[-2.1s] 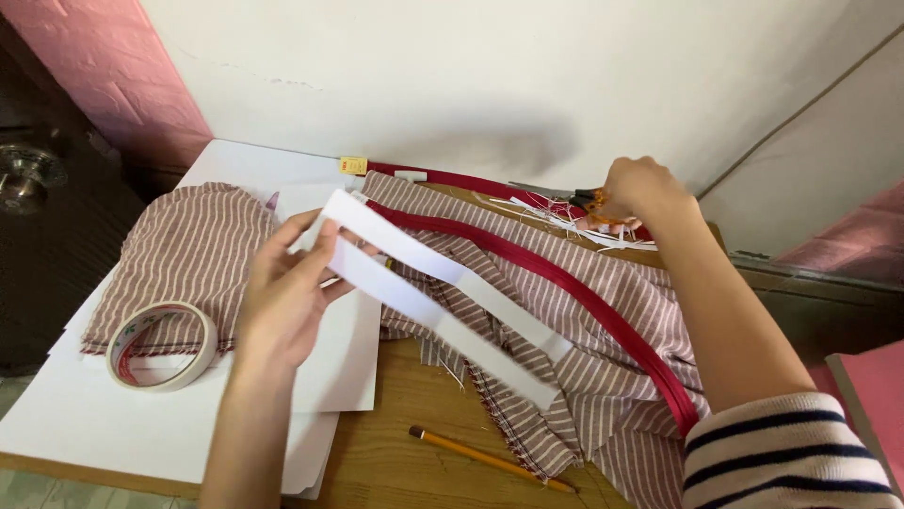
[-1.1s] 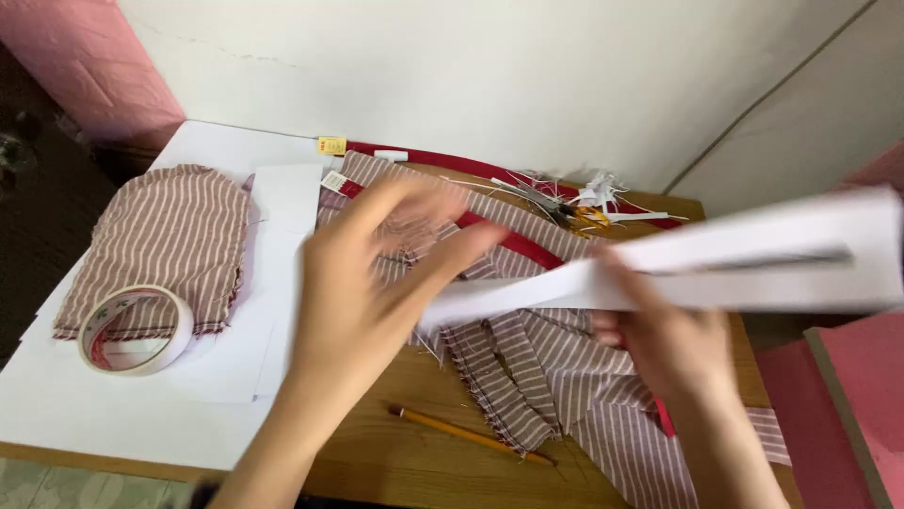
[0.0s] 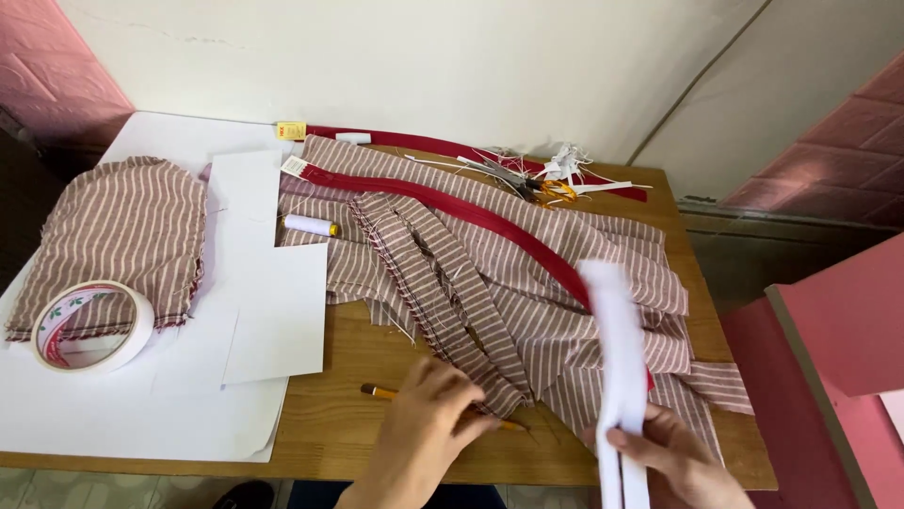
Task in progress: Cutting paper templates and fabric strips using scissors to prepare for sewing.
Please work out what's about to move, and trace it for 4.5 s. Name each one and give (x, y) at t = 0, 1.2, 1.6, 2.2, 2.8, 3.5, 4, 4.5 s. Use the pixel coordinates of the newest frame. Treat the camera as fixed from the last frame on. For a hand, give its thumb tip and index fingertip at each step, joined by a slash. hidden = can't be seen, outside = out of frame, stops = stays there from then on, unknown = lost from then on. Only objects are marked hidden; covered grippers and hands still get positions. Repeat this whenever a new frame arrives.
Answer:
slotted white paper template: (621, 403) (611, 315) (612, 31) outside (568, 326) (646, 302) (533, 320) (581, 354)
slit striped fabric strip: (441, 297) (419, 248) (467, 44) outside (437, 294) (465, 277) (391, 227) (391, 227)
left hand: (497, 427)/(480, 391) (481, 281)/(482, 278) (474, 129)/(421, 145) (413, 165)/(411, 165) (375, 218)/(338, 253) (371, 138)/(393, 156) (455, 350)/(458, 322) (487, 385)/(478, 371)
right hand: (606, 436)/(583, 426) (531, 338)/(546, 294) outside outside (545, 372)/(532, 368) (568, 345)/(599, 356) (496, 253)/(476, 240) (545, 314)/(534, 320)

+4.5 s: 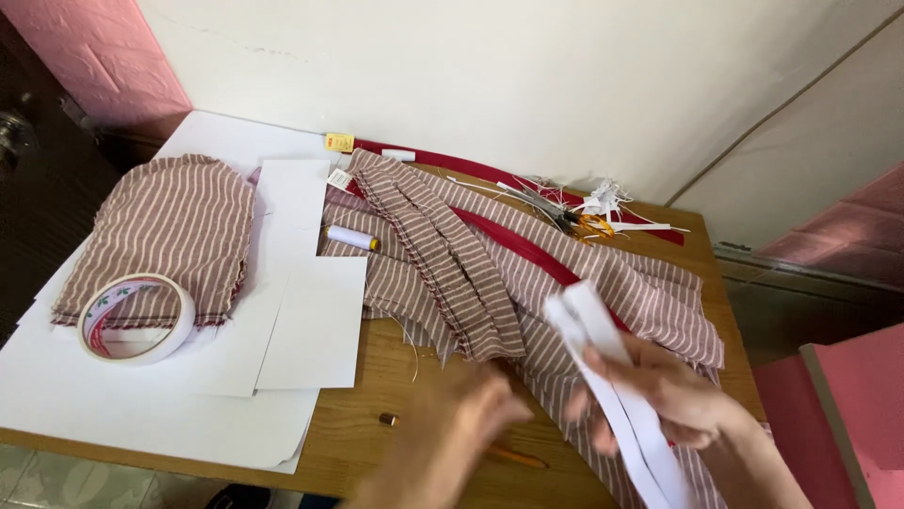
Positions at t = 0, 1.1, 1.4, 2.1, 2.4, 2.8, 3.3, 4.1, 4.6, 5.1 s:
slotted white paper template: (621, 403) (584, 463) (581, 464) (580, 460) (580, 461) (559, 466) (563, 464) (518, 478) (543, 467) (551, 464)
left hand: (522, 423)/(513, 406) (468, 370)/(476, 360) (468, 363)/(474, 355) (468, 357)/(472, 347) (472, 357)/(475, 350) (478, 344)/(466, 347) (481, 358)/(449, 346) (480, 339)/(471, 335) (482, 338)/(479, 334) (497, 341)/(493, 336)
right hand: (588, 358)/(573, 361) (524, 406)/(511, 411) (521, 396)/(510, 401) (526, 403)/(514, 400) (529, 390)/(514, 388) (508, 389)/(499, 392) (506, 382)/(500, 384) (509, 409)/(505, 416) (502, 386)/(490, 387) (501, 378)/(489, 380)

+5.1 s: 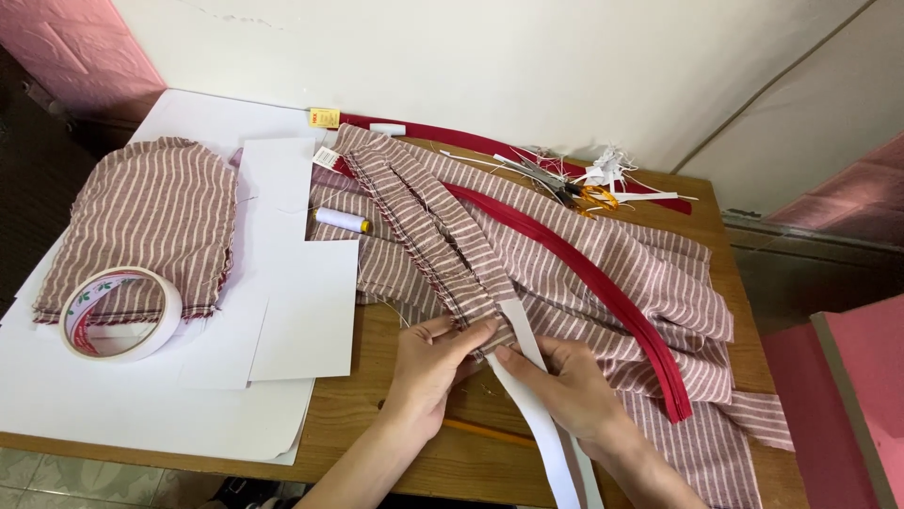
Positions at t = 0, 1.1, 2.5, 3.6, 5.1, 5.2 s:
orange-handled scissors: (568, 191) (568, 191) (568, 191) (604, 153) (458, 256) (458, 257)
slotted white paper template: (554, 445) (551, 442) (496, 362) (442, 319) (444, 339) (445, 340)
slit striped fabric strip: (436, 233) (435, 233) (393, 178) stops
left hand: (495, 322)/(491, 316) (496, 321)/(496, 325) (473, 265)/(482, 271) (446, 205)/(434, 196) (436, 200)/(433, 200) (436, 200)/(432, 200)
right hand: (500, 360)/(488, 362) (508, 356)/(500, 366) (546, 278)/(537, 276) (612, 187)/(619, 159) (442, 287)/(462, 297) (440, 288)/(461, 298)

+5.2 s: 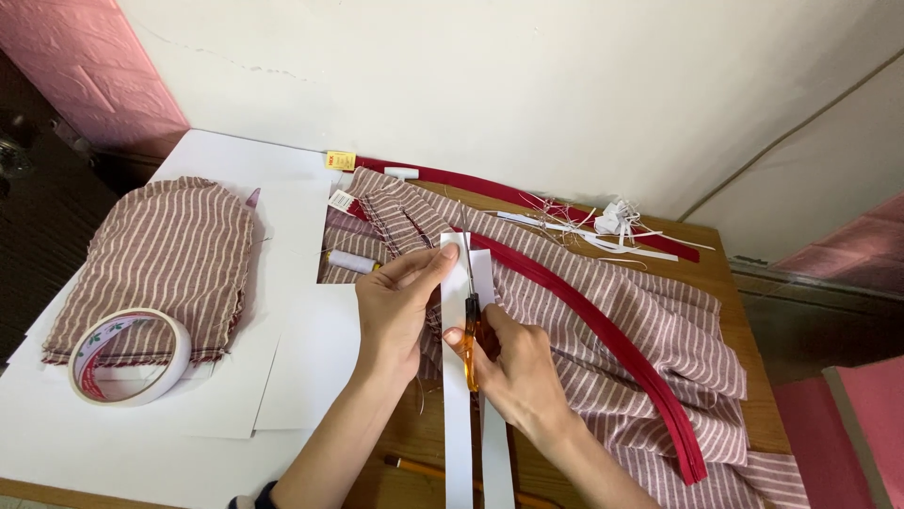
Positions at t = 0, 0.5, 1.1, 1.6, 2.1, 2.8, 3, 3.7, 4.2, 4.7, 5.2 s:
orange-handled scissors: (473, 308) (502, 305) (543, 277) (489, 347) (485, 340) (496, 322) (497, 323) (569, 296) stops
slotted white paper template: (459, 396) (464, 381) (456, 392) (460, 394) (464, 390) (466, 400) (470, 401) (528, 397) (621, 476) outside outside
slit striped fabric strip: (417, 226) (417, 226) (417, 226) (417, 226) (417, 226) (417, 226) (417, 226) (417, 226) (453, 286) stops
left hand: (453, 254)/(449, 252) (445, 246)/(435, 245) (419, 251)/(427, 257) (469, 277)/(456, 250) (475, 283)/(443, 249) (484, 305)/(466, 254) (486, 306)/(471, 255) (496, 276)/(480, 263) (494, 419)/(489, 389) (466, 413)/(479, 397) (482, 419)/(491, 401)
right hand: (456, 342)/(474, 348) (494, 325)/(492, 328) (541, 287)/(510, 327) (525, 354)/(499, 409) (499, 352)/(478, 412) (497, 339)/(481, 386) (494, 340)/(485, 388) (545, 346)/(527, 324) (612, 495)/(604, 490) outside outside

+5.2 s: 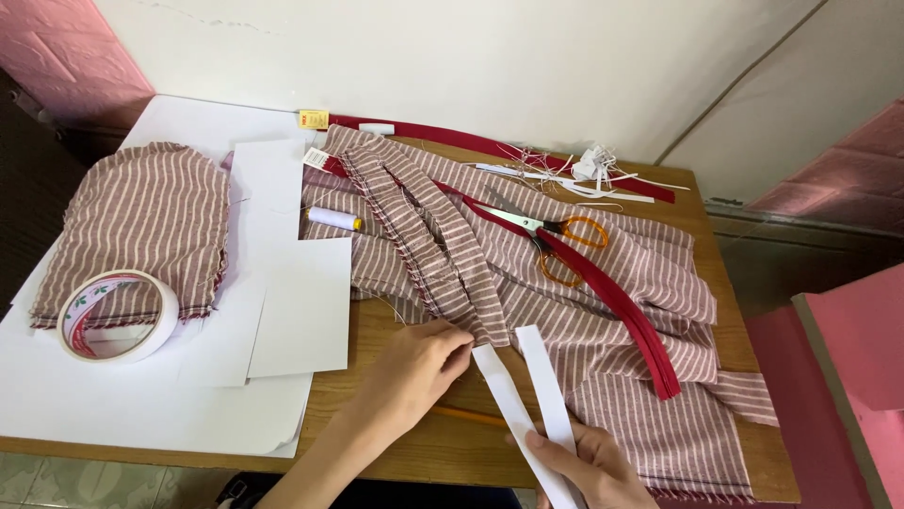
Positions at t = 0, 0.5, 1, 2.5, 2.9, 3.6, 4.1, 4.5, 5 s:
slotted white paper template: (544, 445) (547, 441) (555, 429) (581, 396) (565, 397) (540, 406) stops
left hand: (464, 355)/(472, 338) (460, 335)/(463, 305) (465, 341)/(458, 310) (490, 347)/(442, 311) (454, 310)/(435, 311) (460, 307)/(463, 323) (470, 308)/(471, 310) (473, 315)/(472, 314) (477, 327)/(469, 315)
right hand: (528, 439)/(505, 438) (530, 423)/(522, 444) (538, 421)/(517, 425) (533, 376)/(534, 398) (507, 358)/(515, 382) (494, 359)/(497, 382) (491, 359)/(500, 387) (492, 354)/(500, 383) (492, 352)/(487, 370)

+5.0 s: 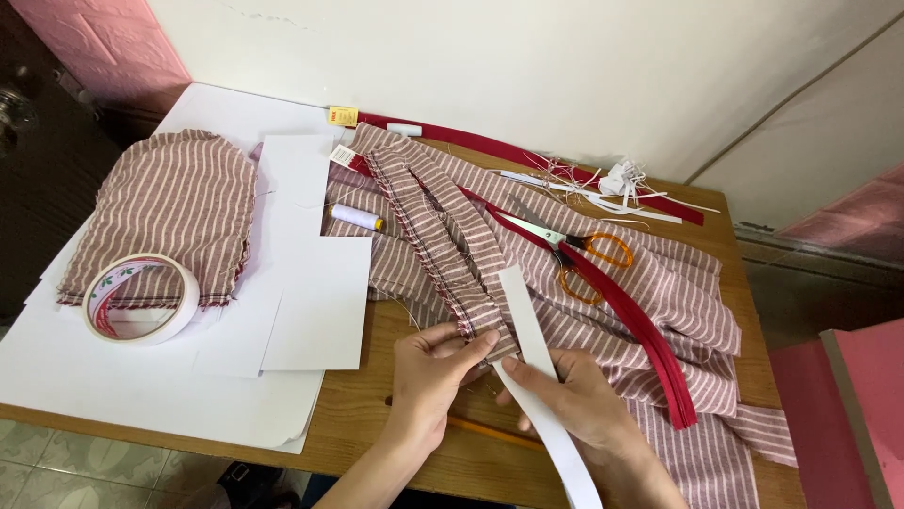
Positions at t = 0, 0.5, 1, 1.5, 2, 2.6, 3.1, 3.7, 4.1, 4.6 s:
slotted white paper template: (552, 424) (553, 421) (559, 418) (541, 427) (533, 427) (529, 429) (531, 430) (531, 429) (523, 429) (520, 428)
left hand: (496, 340)/(487, 326) (500, 348)/(495, 335) (480, 317)/(477, 326) (485, 323)/(485, 327) (476, 315)/(482, 318) (486, 326)/(486, 322) (489, 329)/(486, 332) (493, 330)/(489, 326) (484, 318)/(456, 358) (488, 322)/(486, 328)
right hand: (508, 365)/(501, 383) (506, 364)/(508, 396) (524, 389)/(524, 407) (511, 379)/(505, 411) (500, 371)/(491, 414) (496, 366)/(485, 381) (492, 362)/(483, 387) (497, 359)/(486, 389) (496, 368)/(491, 388) (495, 363)/(486, 374)

